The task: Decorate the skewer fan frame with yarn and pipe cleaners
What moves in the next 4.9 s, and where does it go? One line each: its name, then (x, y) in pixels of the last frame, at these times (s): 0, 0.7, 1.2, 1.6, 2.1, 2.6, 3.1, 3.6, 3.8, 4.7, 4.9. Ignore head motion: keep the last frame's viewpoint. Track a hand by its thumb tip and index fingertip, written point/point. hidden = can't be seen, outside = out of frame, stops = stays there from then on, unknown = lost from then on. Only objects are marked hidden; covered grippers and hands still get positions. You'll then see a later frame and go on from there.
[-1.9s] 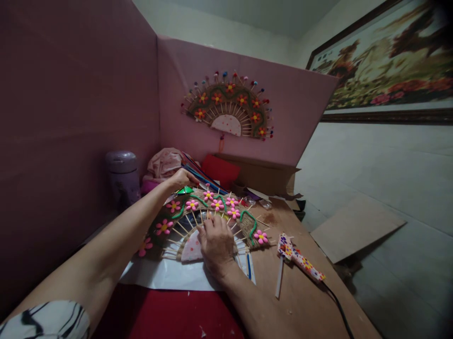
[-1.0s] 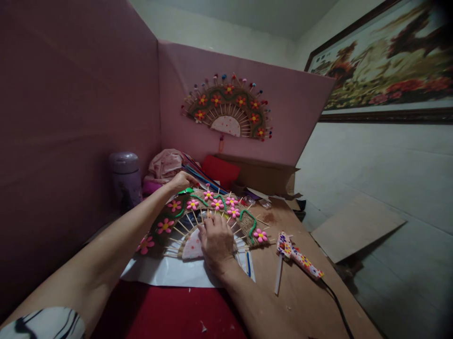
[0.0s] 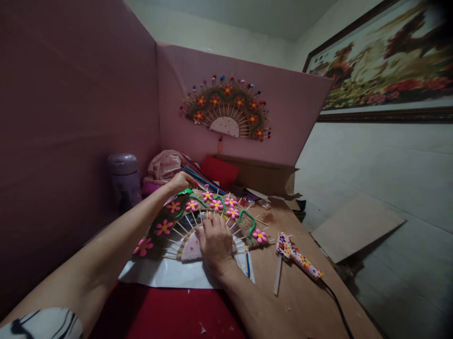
yellow pipe cleaner: hidden hidden hidden hidden hidden (180, 183) (180, 178) (184, 159) (208, 172) (217, 200) (211, 207)
left hand: (193, 187)/(198, 186) (193, 187)/(199, 187) (193, 187)/(198, 187) (192, 187)/(198, 188) (183, 179)/(189, 176) (180, 188)/(179, 185) (183, 184)/(179, 185) (188, 163)/(187, 165) (211, 176)/(208, 177) (218, 207)/(219, 210) (214, 212)/(215, 211)
right hand: (199, 229)/(203, 225) (198, 229)/(203, 225) (198, 228)/(203, 225) (198, 228)/(203, 225) (199, 229)/(203, 225) (199, 229)/(203, 224) (199, 228)/(203, 225) (200, 227)/(203, 225) (215, 214)/(212, 212) (229, 217)/(227, 216) (230, 220)/(226, 216)

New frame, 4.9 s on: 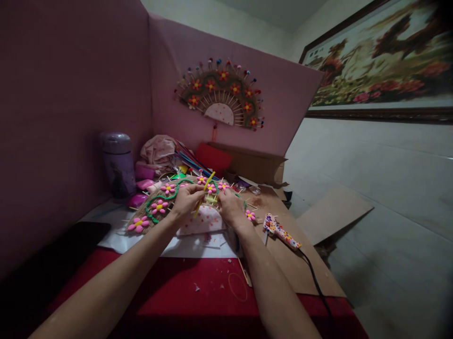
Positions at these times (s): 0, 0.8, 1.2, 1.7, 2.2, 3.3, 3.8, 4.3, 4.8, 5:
yellow pipe cleaner: (205, 188) (198, 190) (215, 211) (217, 199) stops
left hand: (208, 192)/(209, 192) (201, 189)/(199, 187) (218, 207)/(216, 207) (212, 201)/(218, 196) (211, 208)/(213, 212) (216, 201)/(214, 205) (212, 206)/(216, 210) stops
right hand: (222, 202)/(219, 199) (214, 207)/(212, 201) (217, 192)/(214, 193) (221, 203)/(217, 203) (220, 205)/(218, 208) stops

